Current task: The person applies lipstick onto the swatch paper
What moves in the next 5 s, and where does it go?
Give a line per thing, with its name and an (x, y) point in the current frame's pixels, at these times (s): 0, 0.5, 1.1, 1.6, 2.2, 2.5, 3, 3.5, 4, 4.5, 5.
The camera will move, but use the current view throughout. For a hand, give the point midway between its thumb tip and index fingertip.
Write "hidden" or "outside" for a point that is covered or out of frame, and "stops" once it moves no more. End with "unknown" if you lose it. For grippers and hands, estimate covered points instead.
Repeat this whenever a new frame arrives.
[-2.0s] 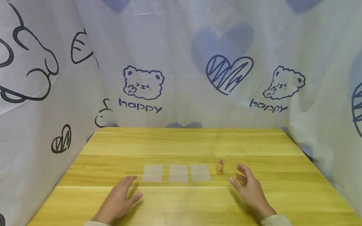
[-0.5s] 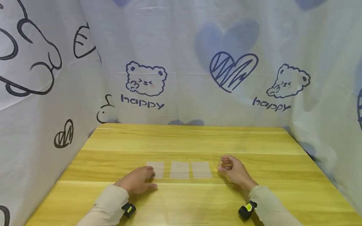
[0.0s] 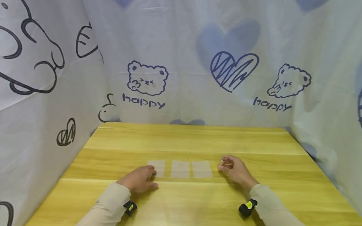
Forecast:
red lipstick in a metallic tube: (222, 165) (223, 165) (224, 163) (224, 161) (222, 159) (219, 158) (213, 160) (207, 162) (200, 164) (198, 166) (196, 167)
clear lipstick cap: (223, 160) (224, 158) (224, 155) (222, 153) (217, 153) (214, 154) (207, 157) (199, 161) (193, 163) (189, 165) (188, 166)
left hand: (158, 176) (158, 176) (159, 176) (159, 177) (162, 166) (167, 163) (178, 160) (181, 161) (186, 161) (190, 164) (190, 167)
right hand: (216, 161) (218, 160) (218, 157) (216, 155) (212, 155) (211, 156) (207, 159) (202, 161) (198, 163) (195, 165) (193, 166)

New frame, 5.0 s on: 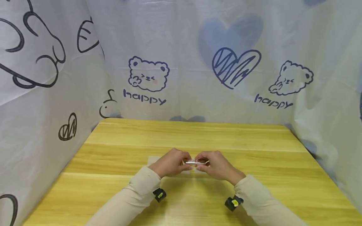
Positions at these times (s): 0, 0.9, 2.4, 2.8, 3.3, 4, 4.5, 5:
red lipstick in a metallic tube: (197, 163) (202, 161) (204, 160) (203, 160) (201, 159) (195, 158) stops
clear lipstick cap: (188, 163) (181, 164) (178, 179) (177, 180) stops
left hand: (191, 163) (183, 163) (178, 180) (177, 180) (181, 168) (192, 153) stops
right hand: (194, 163) (200, 162) (202, 162) (201, 162) (200, 161) (193, 159) stops

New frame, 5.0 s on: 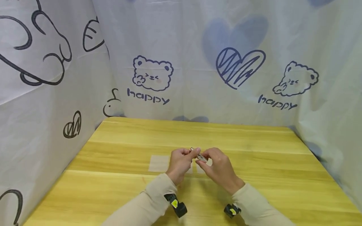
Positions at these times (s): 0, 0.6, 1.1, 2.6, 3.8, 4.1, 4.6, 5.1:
red lipstick in a metallic tube: (199, 156) (197, 151) (198, 154) (194, 148) (184, 151) (182, 152) (178, 154) (175, 156)
left hand: (195, 150) (196, 147) (196, 147) (187, 151) (165, 153) (161, 155) (157, 161) (154, 163)
right hand: (198, 157) (198, 153) (199, 151) (195, 147) (187, 149) (185, 148) (180, 150) (177, 153)

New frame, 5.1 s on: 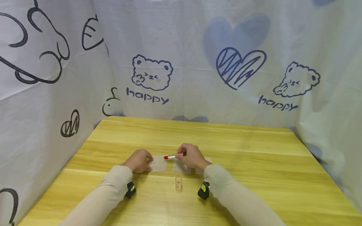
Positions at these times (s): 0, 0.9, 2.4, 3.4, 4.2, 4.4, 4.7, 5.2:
red lipstick in a metallic tube: (174, 156) (169, 155) (165, 160) (165, 163) (175, 157) (179, 156) (185, 154) (190, 154)
left hand: (153, 163) (153, 163) (153, 163) (153, 163) (154, 162) (156, 160) (163, 159) (175, 160)
right hand: (175, 153) (170, 151) (166, 156) (167, 158) (177, 153) (180, 152) (186, 150) (190, 150)

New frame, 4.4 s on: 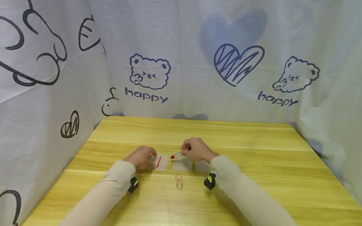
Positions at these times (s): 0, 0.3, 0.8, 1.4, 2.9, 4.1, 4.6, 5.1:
red lipstick in a metallic tube: (179, 154) (184, 152) (190, 152) (189, 151) (189, 155) (189, 163) (190, 163) (192, 159)
left hand: (156, 159) (163, 157) (175, 159) stops
right hand: (180, 150) (185, 149) (190, 148) (188, 146) (188, 149) (189, 158) (189, 156) (192, 153)

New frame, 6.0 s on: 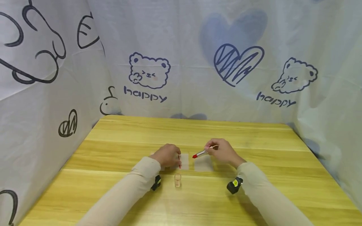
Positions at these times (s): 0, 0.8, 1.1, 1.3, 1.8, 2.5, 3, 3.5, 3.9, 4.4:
red lipstick in a metallic tube: (202, 153) (208, 153) (207, 153) (206, 153) (207, 153) (208, 158) (210, 163) (211, 164) (211, 162) (211, 157)
left hand: (180, 156) (193, 158) (195, 160) (195, 161) (195, 162) (195, 162) (195, 162) (195, 162) (194, 162) (193, 159)
right hand: (203, 147) (208, 147) (208, 147) (207, 147) (207, 148) (208, 151) (210, 155) (211, 156) (211, 154) (212, 150)

